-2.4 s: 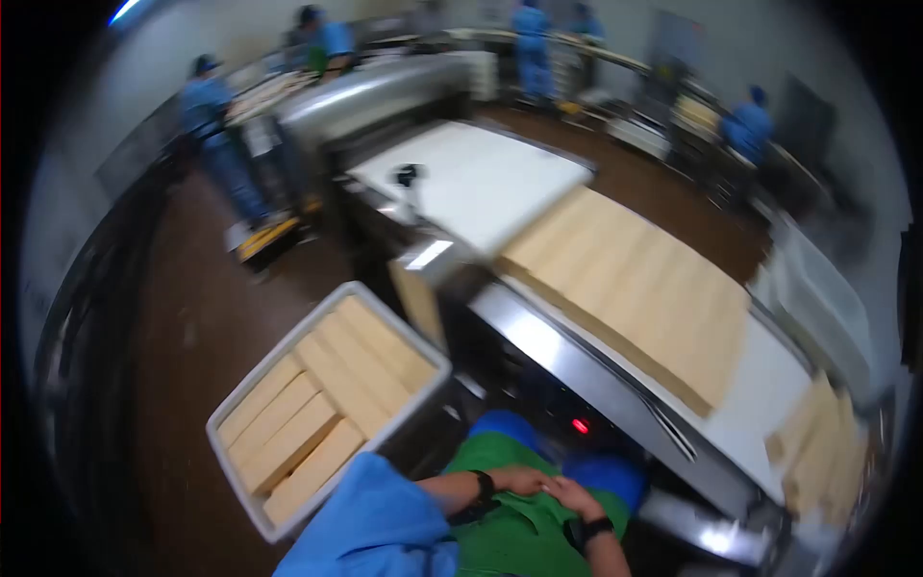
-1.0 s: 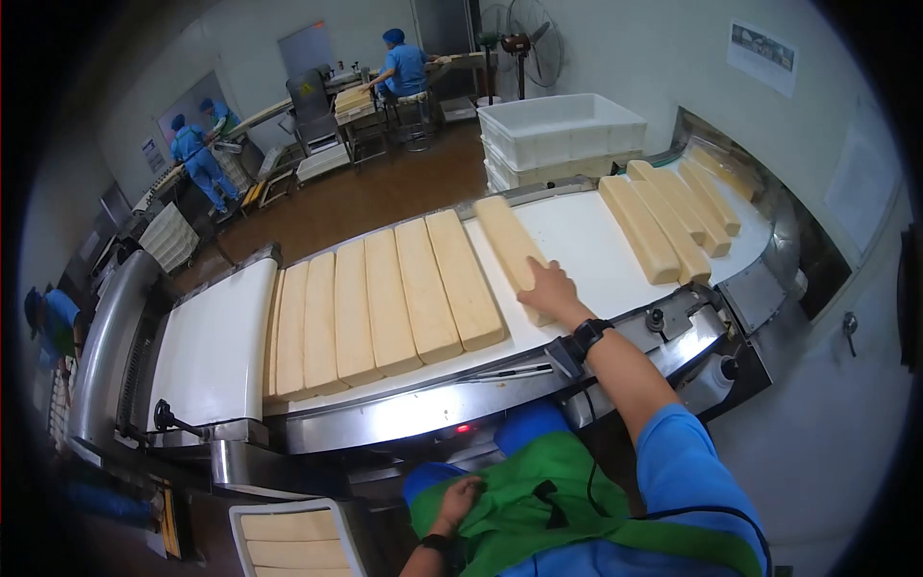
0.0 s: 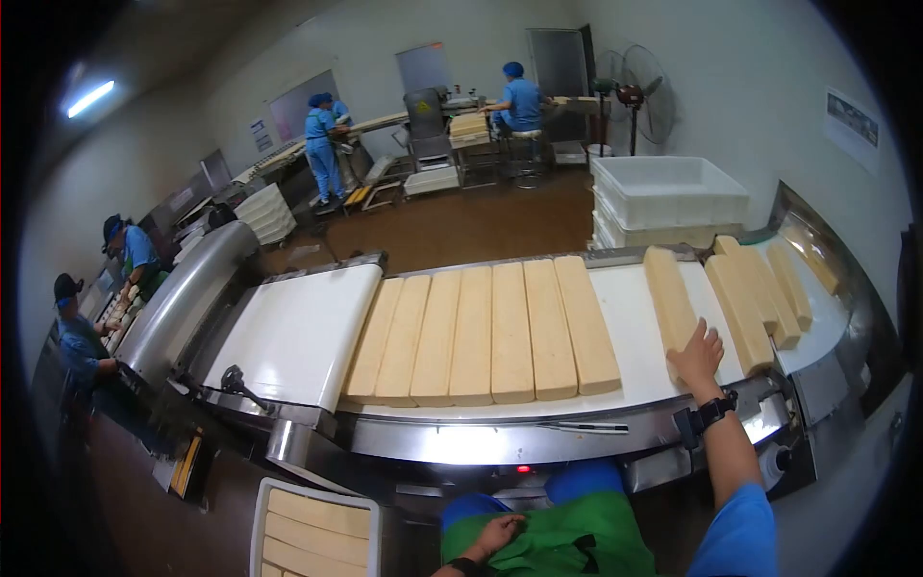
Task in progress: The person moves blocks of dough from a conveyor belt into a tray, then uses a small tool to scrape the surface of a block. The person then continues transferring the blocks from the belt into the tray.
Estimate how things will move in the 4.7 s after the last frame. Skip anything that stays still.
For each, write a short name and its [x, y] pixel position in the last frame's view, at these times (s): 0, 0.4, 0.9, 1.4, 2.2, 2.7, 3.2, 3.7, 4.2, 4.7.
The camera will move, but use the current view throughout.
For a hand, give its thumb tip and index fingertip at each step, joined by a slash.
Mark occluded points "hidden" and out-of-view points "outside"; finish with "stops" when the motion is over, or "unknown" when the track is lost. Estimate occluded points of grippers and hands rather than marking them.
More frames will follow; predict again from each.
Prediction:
long pale dough block: [674, 310] [614, 317] [535, 333] stops
long pale dough block: [738, 312] [738, 312] [729, 301] [642, 307] [601, 319] stops
long pale dough block: [750, 286] [750, 286] [750, 286] [750, 286] [719, 281] [652, 306] [624, 313] stops
long pale dough block: [772, 296] [772, 296] [772, 296] [772, 296] [772, 296] [772, 296] [724, 283] [654, 307] stops
long pale dough block: [789, 283] [789, 283] [789, 283] [789, 283] [789, 283] [789, 283] [789, 283] [753, 279] [706, 305] [667, 308]
right hand: [673, 352]/[697, 323] [636, 353]/[647, 329] [712, 351]/[735, 337] [656, 349]/[666, 328] [707, 330]/[727, 315] [663, 337]/[669, 317] [710, 340]/[733, 318] [740, 321]/[757, 309] [722, 343]/[741, 320] [626, 435]/[622, 422]

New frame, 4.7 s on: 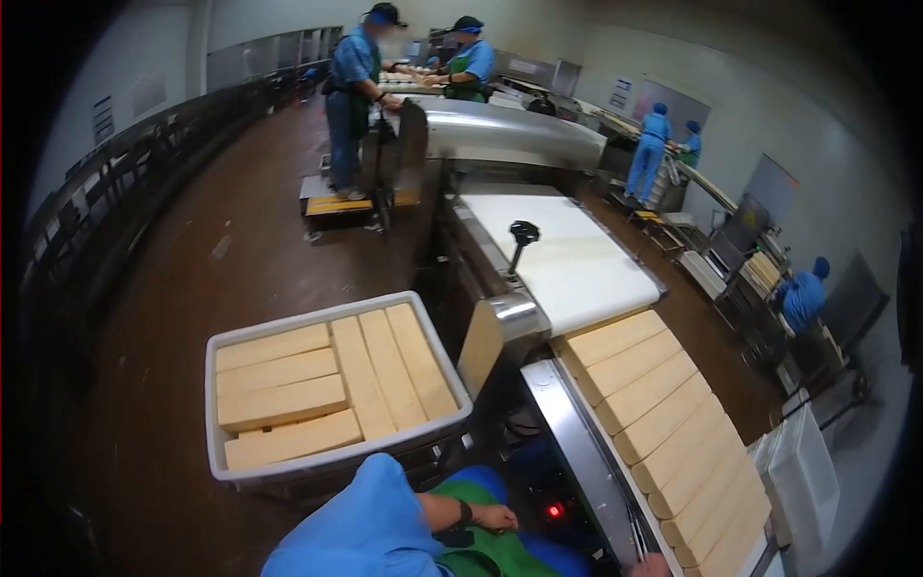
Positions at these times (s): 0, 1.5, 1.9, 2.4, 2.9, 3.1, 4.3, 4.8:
left hand: [510, 525]/[517, 528] [503, 555]/[512, 556] stops
right hand: [640, 566]/[648, 558] [503, 552]/[502, 551] stops

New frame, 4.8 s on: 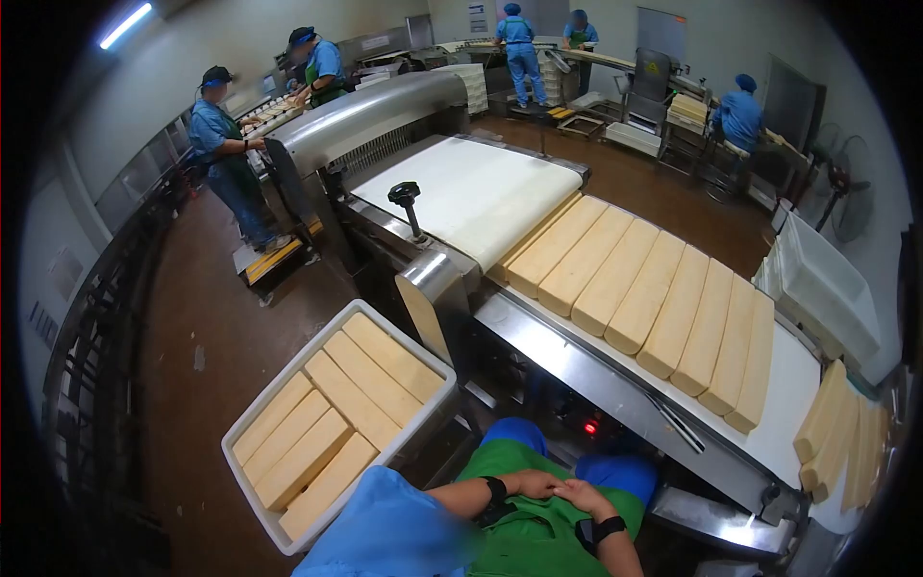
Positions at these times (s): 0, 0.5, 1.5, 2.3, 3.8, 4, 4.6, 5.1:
long pale dough block: [821, 411] [821, 411] [821, 411] [821, 411] [821, 411] [821, 411] [821, 411] [799, 361]
right hand: [554, 491]/[557, 493] [555, 490]/[556, 492] [554, 491]/[554, 493] [554, 490]/[555, 494] [553, 490]/[556, 491] [552, 490]/[556, 492] [745, 427]/[753, 422] [763, 408]/[793, 387]

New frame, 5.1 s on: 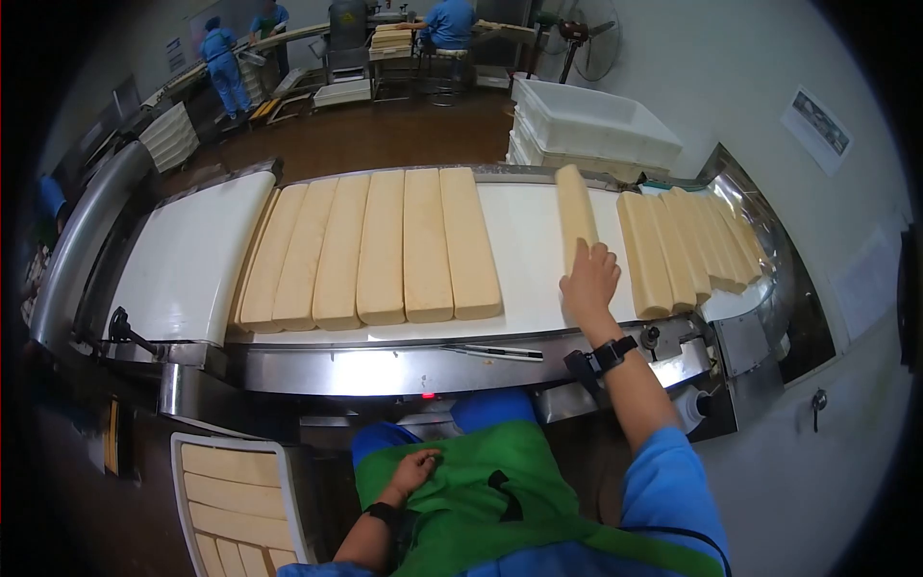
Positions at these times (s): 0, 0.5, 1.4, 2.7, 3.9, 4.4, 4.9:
long pale dough block: [578, 226] [493, 237] [483, 225] stops
long pale dough block: [643, 254] [643, 254] [509, 232] [527, 219] stops
long pale dough block: [671, 252] [671, 252] [671, 252] [635, 238] [562, 211] stops
long pale dough block: [688, 245] [688, 245] [688, 245] [688, 245] [646, 229] [593, 223] [592, 209]
right hand: [573, 276]/[595, 238] [515, 274]/[527, 246] [527, 276]/[554, 246] [618, 270]/[640, 264] [631, 268]/[654, 266] [601, 268]/[614, 249] [639, 270]/[662, 273]

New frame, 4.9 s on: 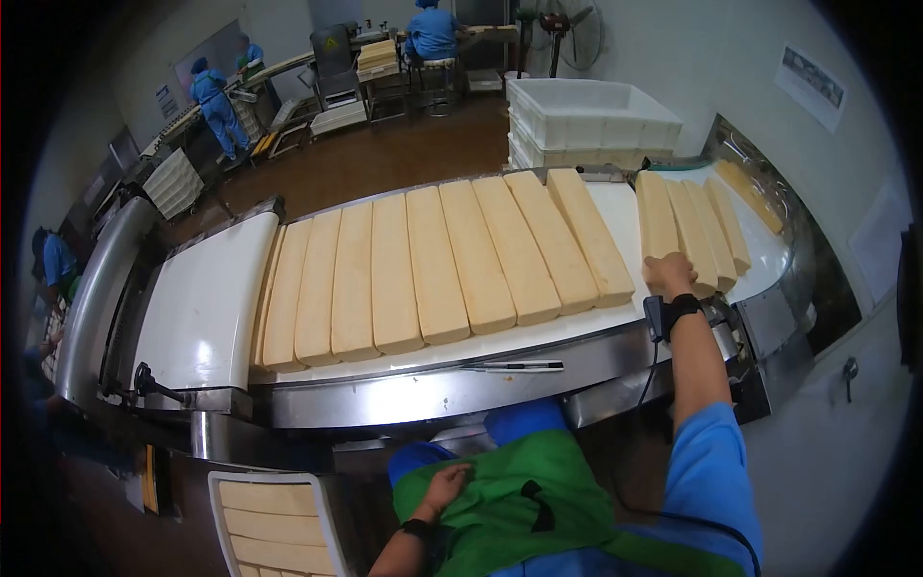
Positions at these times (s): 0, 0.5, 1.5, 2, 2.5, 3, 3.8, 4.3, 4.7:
long pale dough block: [660, 226] [609, 226] [367, 458] stops
long pale dough block: [694, 238] [694, 238] [642, 214] [407, 473] stops
long pale dough block: [715, 235] [715, 235] [715, 235] [685, 216] [665, 197] [413, 553] stops
long pale dough block: [728, 226] [728, 226] [728, 226] [728, 226] [728, 226] [696, 200] [664, 205] [483, 539] [483, 539]
left hand: [464, 473]/[469, 468] [465, 473]/[470, 466] [466, 471]/[471, 465] [464, 471]/[470, 465] [466, 469]/[471, 463] [466, 468]/[471, 463] [464, 469]/[470, 463] [463, 469]/[467, 462] [480, 489]/[486, 469]
right hand: [653, 264]/[676, 263] [626, 269]/[638, 245] [652, 255]/[654, 251] [680, 272]/[700, 272] [661, 267]/[675, 245] [695, 265]/[712, 254] [670, 257]/[683, 242] [605, 303]/[605, 291] [484, 482]/[474, 474]

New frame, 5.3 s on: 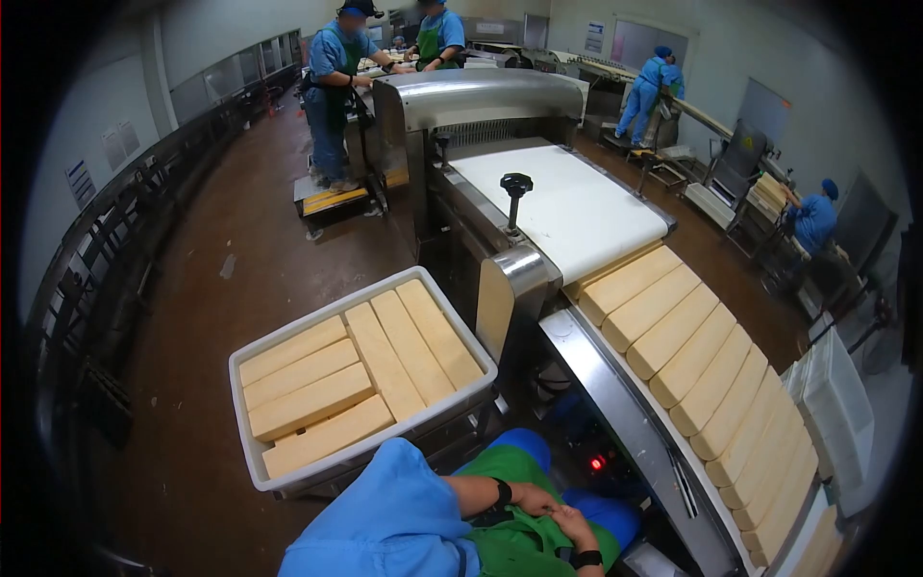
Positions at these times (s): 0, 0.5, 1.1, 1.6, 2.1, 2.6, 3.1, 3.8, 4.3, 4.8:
right hand: [550, 513]/[549, 513] [550, 514]/[549, 514] [551, 514]/[550, 515] [571, 514]/[571, 504] [692, 565]/[711, 546] [674, 547]/[696, 521] [673, 538]/[695, 509] [669, 533]/[695, 498] [553, 513]/[554, 501] [551, 513]/[551, 515]

